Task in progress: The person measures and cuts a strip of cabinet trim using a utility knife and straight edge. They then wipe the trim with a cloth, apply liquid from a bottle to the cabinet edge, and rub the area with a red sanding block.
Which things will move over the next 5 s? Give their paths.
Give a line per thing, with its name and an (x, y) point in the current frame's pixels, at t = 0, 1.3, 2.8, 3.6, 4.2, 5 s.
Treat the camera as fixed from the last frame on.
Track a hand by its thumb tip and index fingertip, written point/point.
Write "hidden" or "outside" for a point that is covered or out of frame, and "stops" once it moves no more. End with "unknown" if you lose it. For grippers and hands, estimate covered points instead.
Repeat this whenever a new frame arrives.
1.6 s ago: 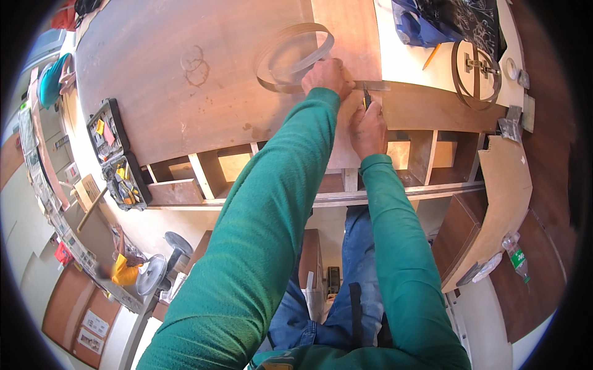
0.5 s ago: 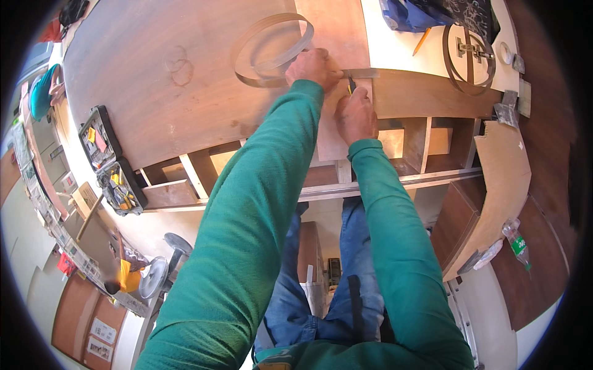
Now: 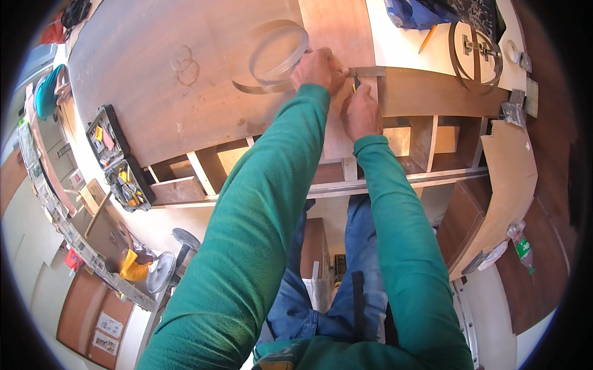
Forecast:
coil of brown edge trim: (276, 55) (264, 78) (256, 74) (273, 72) (286, 71) (283, 69)
black and yellow utility knife: (357, 85) (356, 86) (395, 85) (383, 103) (380, 102) (355, 92)
short brown trim piece: hidden hidden (368, 73) (378, 59) stops
left hand: (345, 71)/(330, 71) (345, 70)/(329, 71) (332, 85)/(328, 76) (340, 90)/(343, 81) (341, 83)/(341, 75) (344, 82)/(340, 77)
right hand: (350, 97)/(360, 95) (348, 97)/(361, 96) (378, 81)/(387, 90) (374, 82)/(377, 88) (373, 102)/(377, 106) (349, 97)/(357, 104)

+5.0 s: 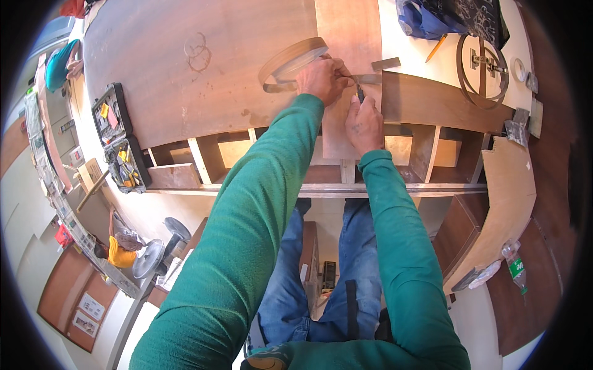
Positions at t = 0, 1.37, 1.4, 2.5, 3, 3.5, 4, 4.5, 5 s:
coil of brown edge trim: (292, 65) (288, 68) (288, 68) (284, 70) (283, 99) (270, 105) (295, 31) (294, 46) (375, 37)
black and yellow utility knife: (360, 94) (360, 92) (360, 93) (361, 99) (406, 119) (452, 132) (419, 181) (442, 184) (478, 206)
short brown trim piece: (385, 64) (385, 64) (385, 64) (385, 64) (385, 64) (385, 64) (394, 59) (369, 68) (471, 166)
short brown trim piece: hidden hidden hidden hidden (378, 117) (415, 140) (401, 165) (428, 170) (481, 178)
left hand: (350, 83)/(347, 78) (349, 80)/(346, 77) (348, 80)/(345, 77) (348, 79)/(344, 77) (362, 124)/(354, 117) (332, 127)/(329, 126) (388, 59)/(373, 45) (365, 74)/(359, 66) (477, 184)/(472, 180)
right hand: (354, 98)/(362, 107) (355, 96)/(365, 102) (355, 96)/(364, 102) (357, 106)/(365, 109) (397, 101)/(395, 105) (428, 129)/(430, 133) (411, 170)/(413, 169) (440, 175)/(436, 173) (482, 190)/(475, 182)

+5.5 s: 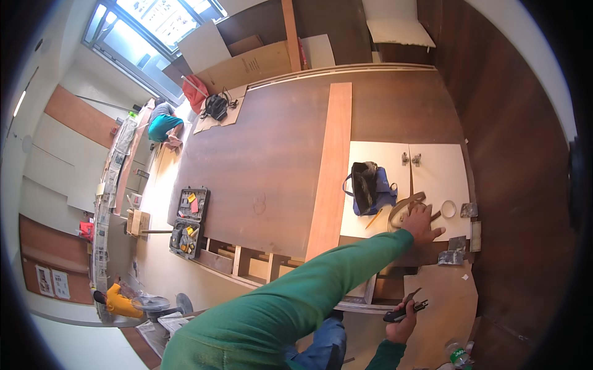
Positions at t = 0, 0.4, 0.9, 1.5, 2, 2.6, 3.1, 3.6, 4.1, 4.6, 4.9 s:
coil of brown edge trim: (406, 212) (428, 180) stops
black and yellow utility knife: (404, 312) (417, 302) (258, 336) (189, 345) (176, 357) (179, 369) (176, 341) (180, 343) (185, 340) (188, 350) (256, 356)
short brown trim piece: (384, 278) (412, 285) (192, 291) (142, 322) (131, 321) (136, 319) (146, 324) (157, 322) (161, 330) (166, 338) (204, 347)
short brown trim piece: (412, 295) (369, 305) (239, 307) hidden hidden (172, 350) (170, 330) hidden hidden hidden hidden
left hand: (439, 232)/(429, 215) (399, 295)/(407, 273) (212, 293)/(225, 289) (163, 330)/(156, 300) (153, 320)/(150, 299) (156, 313)/(155, 299) (158, 316)/(170, 312) (168, 312)/(178, 308) (172, 319)/(186, 316) (181, 327)/(194, 324) (212, 341)/(223, 340)
right hand: (413, 299)/(410, 299) (415, 292)/(413, 292) (248, 328)/(258, 308) (170, 324)/(186, 318) (158, 335)/(172, 333) (167, 354)/(175, 349) (165, 328)/(175, 324) (169, 329)/(178, 325) (171, 326)/(185, 320) (174, 334)/(184, 333) (242, 348)/(249, 344)

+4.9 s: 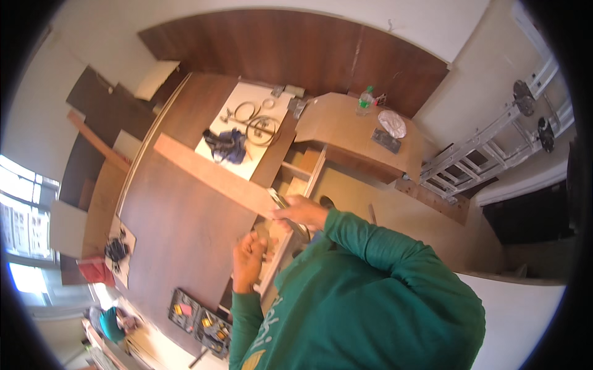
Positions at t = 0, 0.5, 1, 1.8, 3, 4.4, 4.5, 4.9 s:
black and yellow utility knife: (285, 208) (348, 181) hidden hidden hidden hidden hidden hidden
short brown trim piece: (262, 239) (304, 198) (300, 198) (248, 242) (291, 204) hidden hidden hidden
left hand: (264, 240)/(267, 235) (306, 201)/(307, 204) (303, 198)/(304, 200) (253, 245)/(254, 246) (293, 206)/(295, 207) (340, 162)/(331, 162) (340, 180)/(334, 185) (328, 235)/(334, 236)
right hand: (273, 214)/(275, 215) (347, 178)/(347, 191) (372, 199)/(371, 196) (342, 191)/(342, 192) (392, 215)/(390, 222) (387, 145)/(387, 147) (378, 145)/(377, 147) (317, 169)/(317, 170)

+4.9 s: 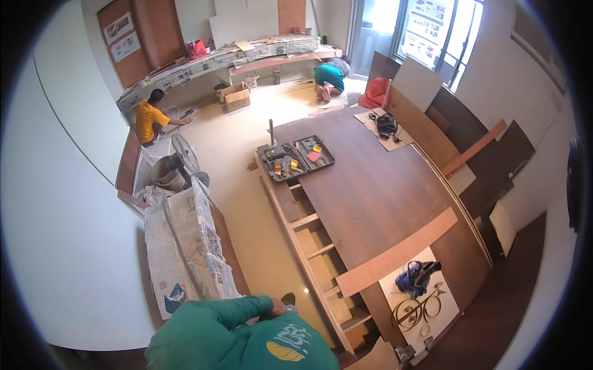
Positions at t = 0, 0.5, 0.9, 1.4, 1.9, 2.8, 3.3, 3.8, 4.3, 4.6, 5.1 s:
left hand: (293, 312)/(286, 314) (274, 298)/(270, 306) (244, 301)/(240, 309) (188, 231)/(190, 237) (181, 160)/(177, 163) (176, 131)/(177, 132) (208, 97)/(207, 95) (248, 82)/(252, 79) (264, 72)/(263, 73) (281, 74)/(278, 75) (312, 72)/(310, 74)
right hand: (347, 340)/(346, 339) (348, 337)/(347, 336) (343, 294)/(342, 294) (303, 239)/(304, 243) (281, 185)/(284, 190) (246, 133)/(246, 137) (255, 122)/(256, 128) (286, 98)/(286, 101) (289, 83)/(284, 87) (284, 94)/(280, 99) (328, 98)/(326, 99)

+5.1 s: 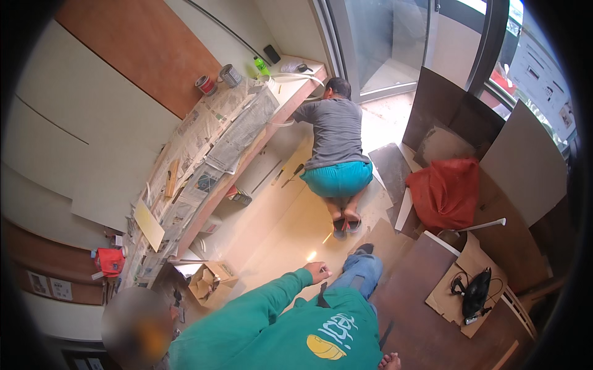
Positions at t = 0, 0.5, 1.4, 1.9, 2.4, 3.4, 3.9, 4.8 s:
small yellow bottle: (263, 79) (263, 79) (263, 79) (263, 79) (263, 79) (263, 79) (262, 83) (229, 92)
left hand: (330, 274)/(326, 272) (344, 246)/(336, 247) (362, 265)/(346, 266) (344, 273)/(333, 275) (252, 258)/(251, 255) (212, 258)/(211, 261) (196, 226)/(193, 230) (235, 122)/(230, 85)
right hand: (393, 352)/(389, 354) (409, 329)/(404, 332) (430, 324)/(425, 325) (429, 321)/(425, 324) (413, 267)/(412, 268) (268, 73)/(263, 59) (264, 85)/(261, 82) (221, 91)/(231, 78)

